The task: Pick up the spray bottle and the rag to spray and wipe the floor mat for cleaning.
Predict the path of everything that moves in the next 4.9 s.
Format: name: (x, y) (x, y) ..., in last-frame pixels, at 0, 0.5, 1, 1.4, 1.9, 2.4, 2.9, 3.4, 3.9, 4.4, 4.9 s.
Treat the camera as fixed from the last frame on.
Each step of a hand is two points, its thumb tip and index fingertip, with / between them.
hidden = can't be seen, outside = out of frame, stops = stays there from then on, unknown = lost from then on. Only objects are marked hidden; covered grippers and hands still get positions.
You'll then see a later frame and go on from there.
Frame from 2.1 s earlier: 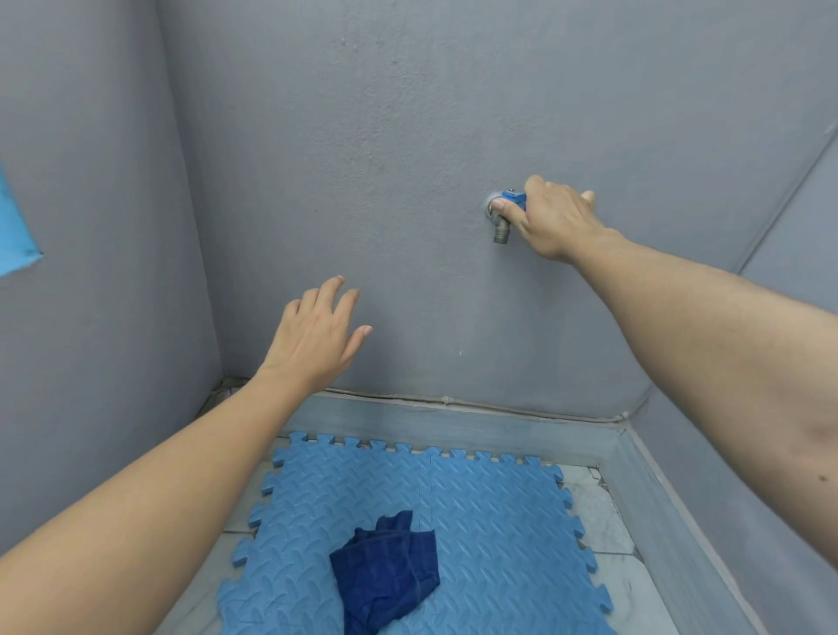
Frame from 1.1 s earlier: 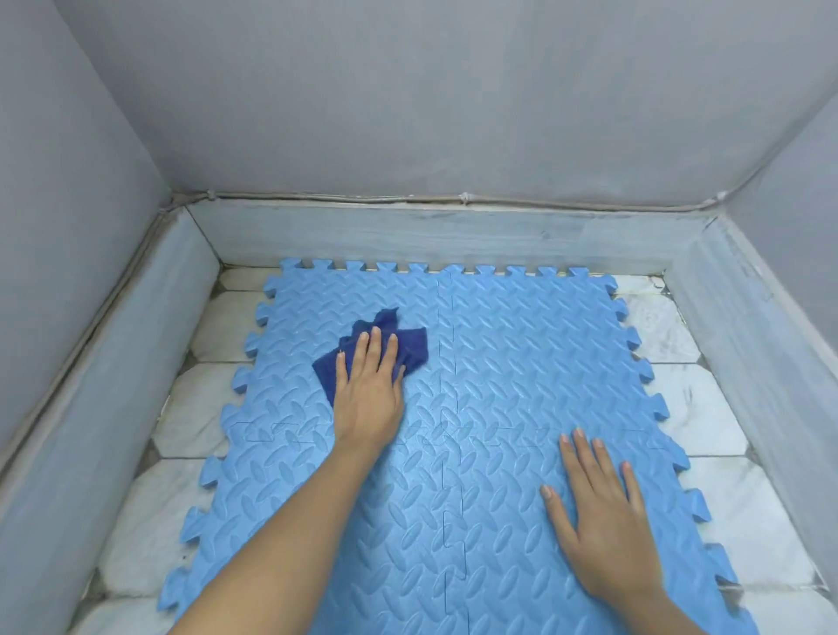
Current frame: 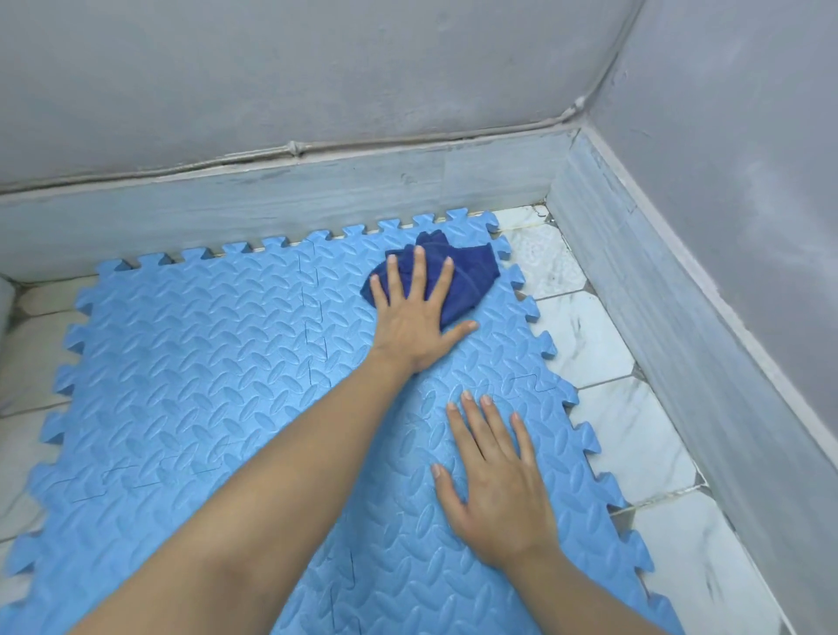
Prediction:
dark blue rag: (435, 278) (290, 261) (396, 291) (277, 282) (129, 370) (197, 450) (338, 407) (172, 580) (247, 499) (434, 370) (425, 353)
left hand: (474, 320)/(444, 263) (274, 292)/(272, 259) (444, 322)/(443, 288) (268, 315)/(264, 280) (178, 361)/(158, 327) (228, 485)/(221, 426) (373, 441)/(367, 387) outside/(217, 559) (270, 561)/(269, 495) (474, 411)/(470, 366) (469, 385)/(460, 344)
right hand: (439, 467)/(453, 410) (442, 463)/(455, 405) (432, 459)/(445, 401) (443, 466)/(456, 410) (443, 466)/(458, 410) (442, 466)/(457, 410) (464, 459)/(471, 407) (477, 477)/(483, 428) (572, 532)/(557, 481) (577, 527)/(569, 475) (591, 534)/(581, 471)

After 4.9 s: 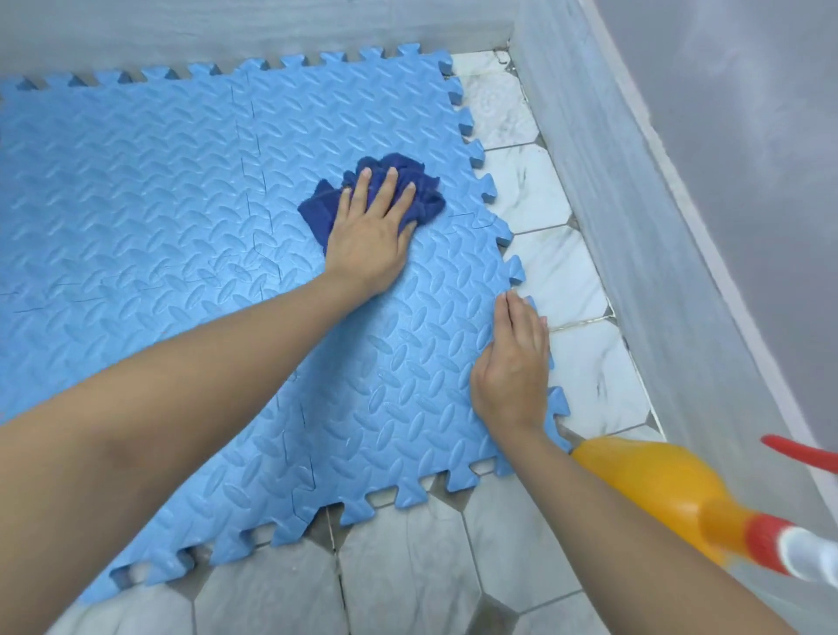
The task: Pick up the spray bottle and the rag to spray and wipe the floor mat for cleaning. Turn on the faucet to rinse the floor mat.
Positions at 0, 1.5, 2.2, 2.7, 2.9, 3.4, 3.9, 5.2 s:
blue foam puzzle mat: (272, 268) (272, 268) (287, 271) (255, 277) (227, 238) (154, 38) (169, 11) outside
dark blue rag: (372, 202) (505, 544) (505, 544) hidden hidden hidden hidden hidden
left hand: (409, 223)/(404, 186) (547, 556)/(561, 500) (47, 342)/outside outside outside outside outside outside
right hand: (505, 346)/(507, 302) (568, 386)/(575, 335) (486, 281)/(520, 264) (500, 247)/(518, 285) (534, 211)/(547, 254) outside/(561, 23) outside unknown

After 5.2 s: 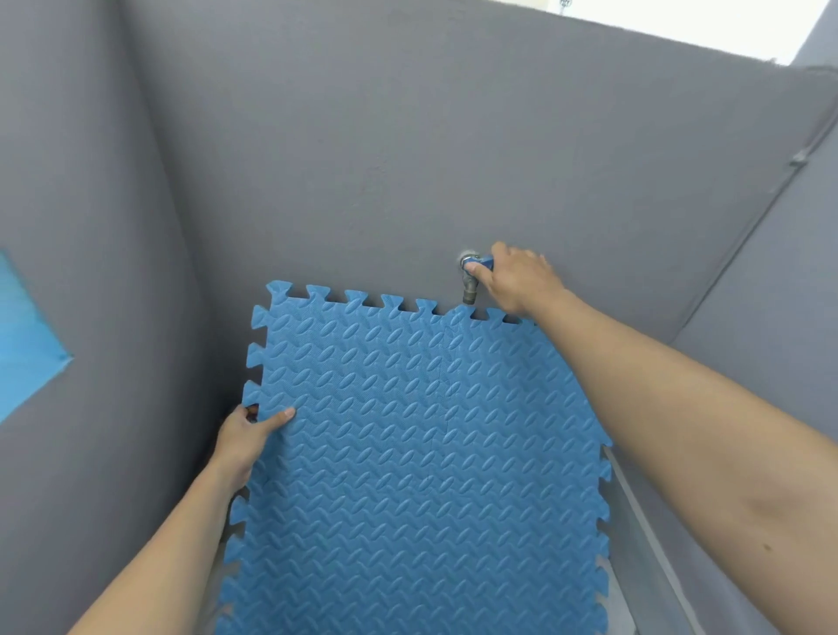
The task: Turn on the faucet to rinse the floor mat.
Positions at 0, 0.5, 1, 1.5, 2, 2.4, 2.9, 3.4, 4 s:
blue foam puzzle mat: (429, 478) (424, 494) (420, 493) (424, 494) (415, 481) (378, 498) (393, 506) (399, 507) (394, 501)
blue faucet lever handle: (492, 263) (486, 272) (473, 268) (474, 266) (477, 280) (477, 280) (477, 280) (477, 280) (461, 269)
left hand: (298, 410)/(281, 407) (297, 410)/(267, 408) (295, 411)/(265, 409) (301, 402)/(272, 400) (299, 411)/(284, 397) (246, 418)/(225, 404) (262, 419)/(234, 409) (270, 415)/(239, 410) (268, 413)/(236, 408)
right hand: (470, 261)/(497, 269) (464, 270)/(494, 279) (453, 264)/(485, 271) (457, 261)/(489, 264) (450, 356)/(489, 339) (398, 466)/(403, 430) outside/(330, 608) (514, 446)/(527, 410) (449, 267)/(470, 268)

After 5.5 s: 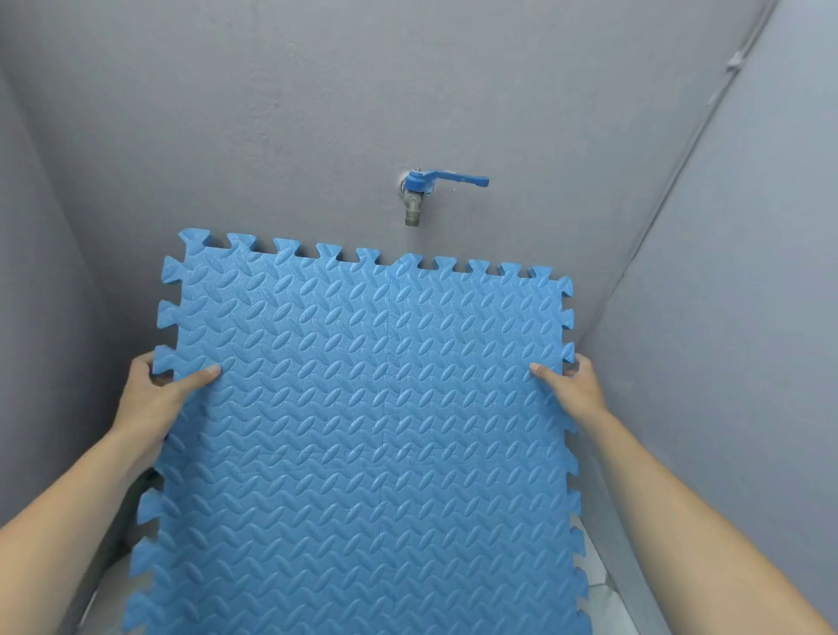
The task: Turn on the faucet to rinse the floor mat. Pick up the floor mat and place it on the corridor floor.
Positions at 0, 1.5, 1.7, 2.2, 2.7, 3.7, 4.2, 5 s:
blue foam puzzle mat: (377, 458) outside hidden hidden hidden hidden hidden hidden
right hand: (526, 364)/(557, 362) outside unknown

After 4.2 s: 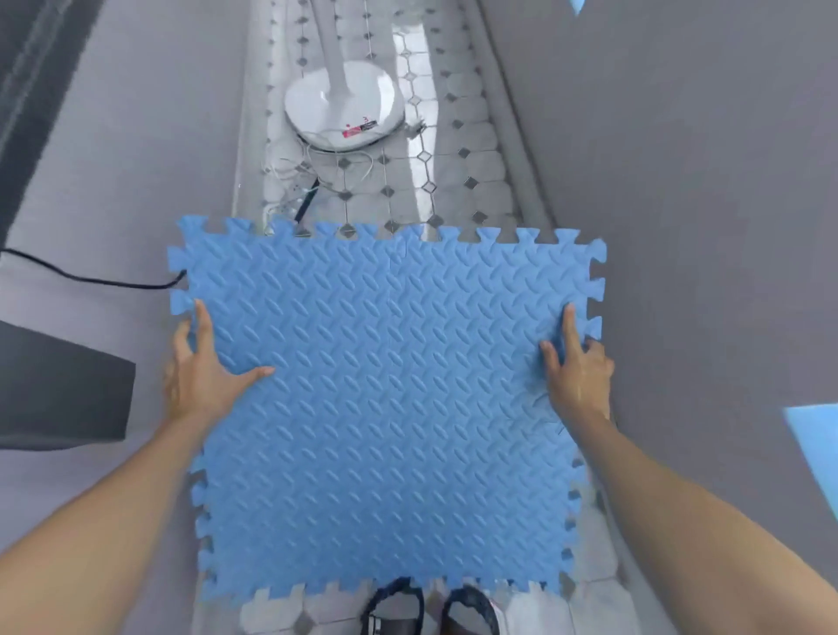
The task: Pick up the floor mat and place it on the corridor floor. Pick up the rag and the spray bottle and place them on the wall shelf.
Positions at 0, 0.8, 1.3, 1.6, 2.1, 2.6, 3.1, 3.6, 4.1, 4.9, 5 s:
blue foam puzzle mat: (393, 412) (409, 405) (410, 407) (410, 407) (410, 407) (410, 407) (410, 407) (410, 407) (410, 407) hidden hidden
left hand: (276, 366)/(192, 299) (343, 387)/(315, 344) (342, 427)/(315, 392) (328, 431)/(307, 400) (323, 296)/(321, 252) outside/(767, 231) unknown
right hand: (550, 338)/(575, 304) (460, 372)/(478, 335) (460, 391)/(468, 363) (472, 401)/(484, 366) (586, 349)/(604, 280) unknown

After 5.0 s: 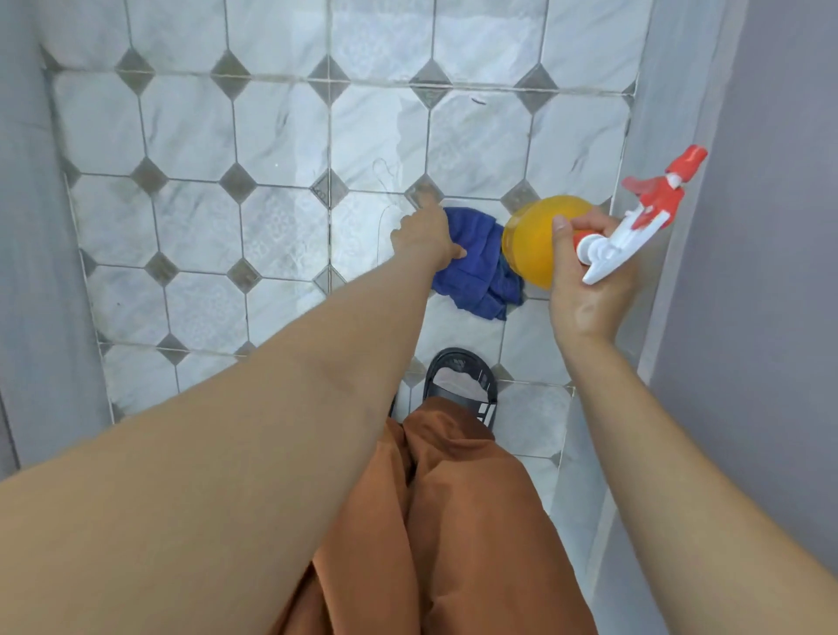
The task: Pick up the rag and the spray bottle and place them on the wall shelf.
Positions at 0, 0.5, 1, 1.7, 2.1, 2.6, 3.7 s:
dark blue rag: (473, 262) (472, 265) (471, 284) hidden hidden hidden hidden
left hand: (459, 248)/(426, 209) (464, 252)/(442, 240) (460, 284)/(454, 258) unknown
right hand: (565, 216)/(568, 232) (562, 194)/(565, 216) (560, 213)/(562, 230) unknown

